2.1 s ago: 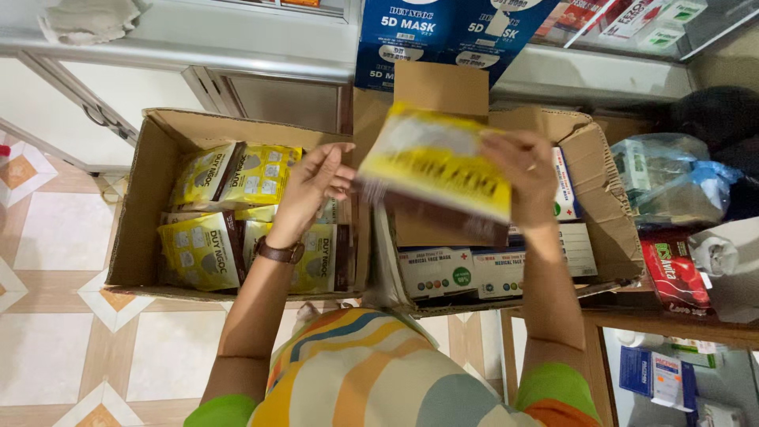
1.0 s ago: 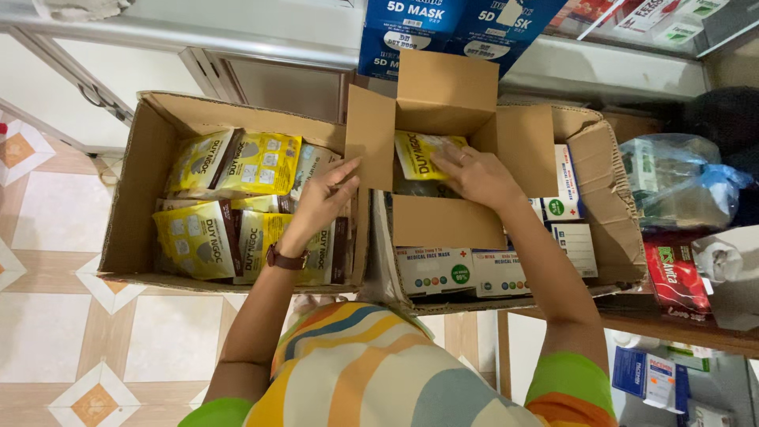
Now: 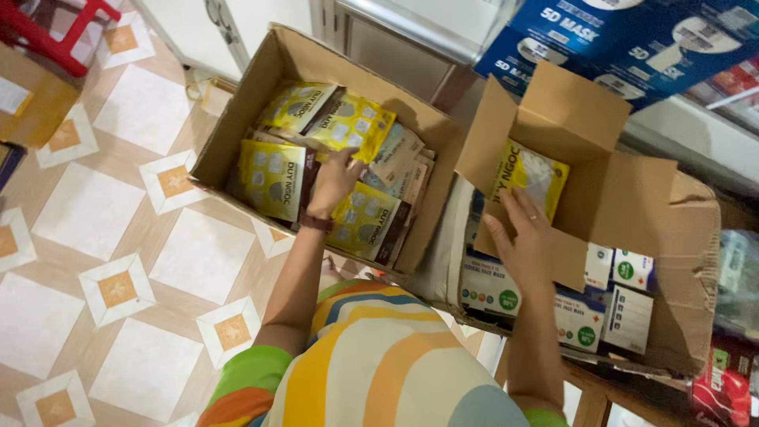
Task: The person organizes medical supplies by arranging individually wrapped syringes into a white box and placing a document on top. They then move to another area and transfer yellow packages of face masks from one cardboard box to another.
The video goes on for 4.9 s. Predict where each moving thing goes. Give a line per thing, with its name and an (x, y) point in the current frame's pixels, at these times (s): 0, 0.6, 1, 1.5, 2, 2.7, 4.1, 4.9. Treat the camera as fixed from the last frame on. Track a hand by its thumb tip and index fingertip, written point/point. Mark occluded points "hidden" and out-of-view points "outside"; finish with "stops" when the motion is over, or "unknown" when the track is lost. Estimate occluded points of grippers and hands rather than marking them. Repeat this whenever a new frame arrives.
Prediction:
yellow face mask package: (275, 179) (269, 175) (271, 172) (340, 152) (389, 213) (478, 219) (569, 163) (527, 172)
left hand: (362, 164)/(355, 148) (323, 173)/(292, 166) (312, 168)/(307, 160) (306, 139)/(306, 131) (358, 191)/(363, 179) (435, 183)/(434, 177) (450, 185)/(458, 149) (451, 185)/(458, 156)
right hand: (488, 216)/(506, 191) (489, 214)/(492, 200) (487, 214)/(491, 201) (487, 214)/(491, 200) (490, 220)/(494, 196) (581, 226)/(544, 224) (588, 199)/(593, 173) (524, 204)/(529, 177)

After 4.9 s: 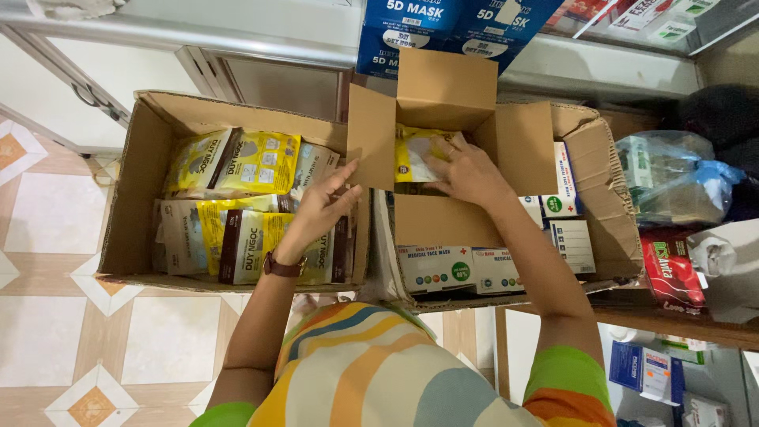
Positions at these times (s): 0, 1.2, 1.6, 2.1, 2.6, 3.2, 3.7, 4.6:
yellow face mask package: (261, 161) (261, 161) (266, 161) (253, 161) (295, 163) (375, 230) (432, 185) (443, 152)
left hand: (358, 192)/(356, 162) (265, 202)/(259, 173) (265, 192)/(264, 163) (216, 177)/(232, 187) (254, 182)/(257, 169) (340, 198)/(350, 191) (343, 190)/(349, 164) (357, 198)/(352, 165)
right hand: (435, 183)/(430, 157) (399, 207)/(406, 184) (398, 205)/(406, 186) (398, 208)/(405, 187) (400, 210)/(408, 186) (442, 215)/(451, 170) (491, 185)/(486, 174) (474, 179)/(468, 164)

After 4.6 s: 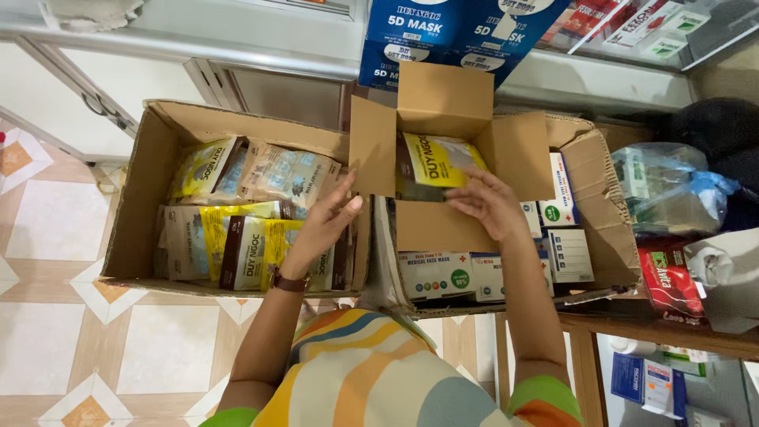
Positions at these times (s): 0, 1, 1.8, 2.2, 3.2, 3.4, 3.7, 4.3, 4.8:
yellow face mask package: (441, 160) (426, 171) (426, 171) (426, 171) (426, 171) (426, 171) (426, 171) (426, 171) hidden
yellow face mask package: (209, 168) (209, 168) (217, 139) (247, 189) (378, 242) (382, 238) (446, 177) (434, 160) (436, 159)
left hand: (357, 203)/(352, 171) (263, 194)/(242, 181) (227, 177)/(217, 164) (217, 200)/(203, 184) (349, 201)/(354, 200) (345, 194)/(353, 192) (353, 203)/(360, 179) (353, 205)/(362, 186) (338, 206)/(350, 199)
right hand: (471, 186)/(465, 172) (396, 209)/(405, 188) (395, 209)/(402, 192) (396, 208)/(403, 190) (430, 215)/(419, 216) (420, 235)/(414, 209) (494, 185)/(493, 169) (456, 181)/(453, 161) (426, 200)/(430, 182)

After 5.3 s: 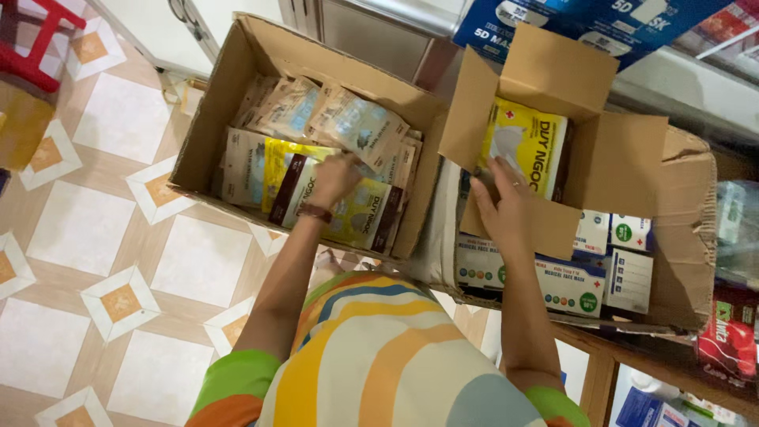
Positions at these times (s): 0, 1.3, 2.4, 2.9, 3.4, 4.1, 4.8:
yellow face mask package: (362, 211) (346, 135) (539, 141) (534, 148) (538, 147) (550, 144) (550, 144)
yellow face mask package: (296, 193) (296, 193) (296, 193) (296, 193) (296, 193) (322, 196) (377, 197)
left hand: (359, 173)/(358, 159) (305, 141)/(306, 146) (436, 178)/(440, 138) (438, 181)/(436, 133) (396, 166)/(398, 138) (326, 172)/(328, 168) (345, 182)/(343, 174)
right hand: (475, 182)/(491, 160) (472, 196)/(478, 173) (574, 183)/(575, 161) (535, 189)/(552, 160) (519, 190)/(524, 172) (469, 198)/(460, 190) (459, 202)/(456, 186)

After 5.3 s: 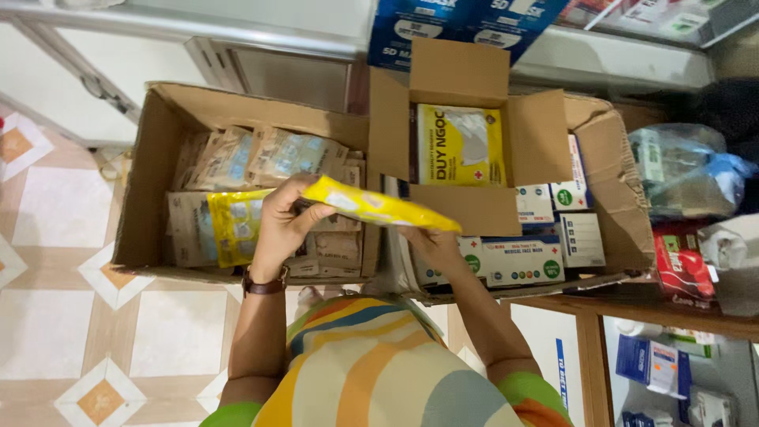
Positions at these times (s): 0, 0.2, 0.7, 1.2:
yellow face mask package: (379, 205) (437, 163) (454, 140) (455, 140)
left hand: (332, 208)/(323, 186) (332, 180)/(336, 156) (380, 198)/(376, 163) (377, 198)/(374, 166)
right hand: (401, 227)/(397, 211) (460, 205)/(462, 198) (472, 160)/(472, 147) (451, 180)/(458, 154)

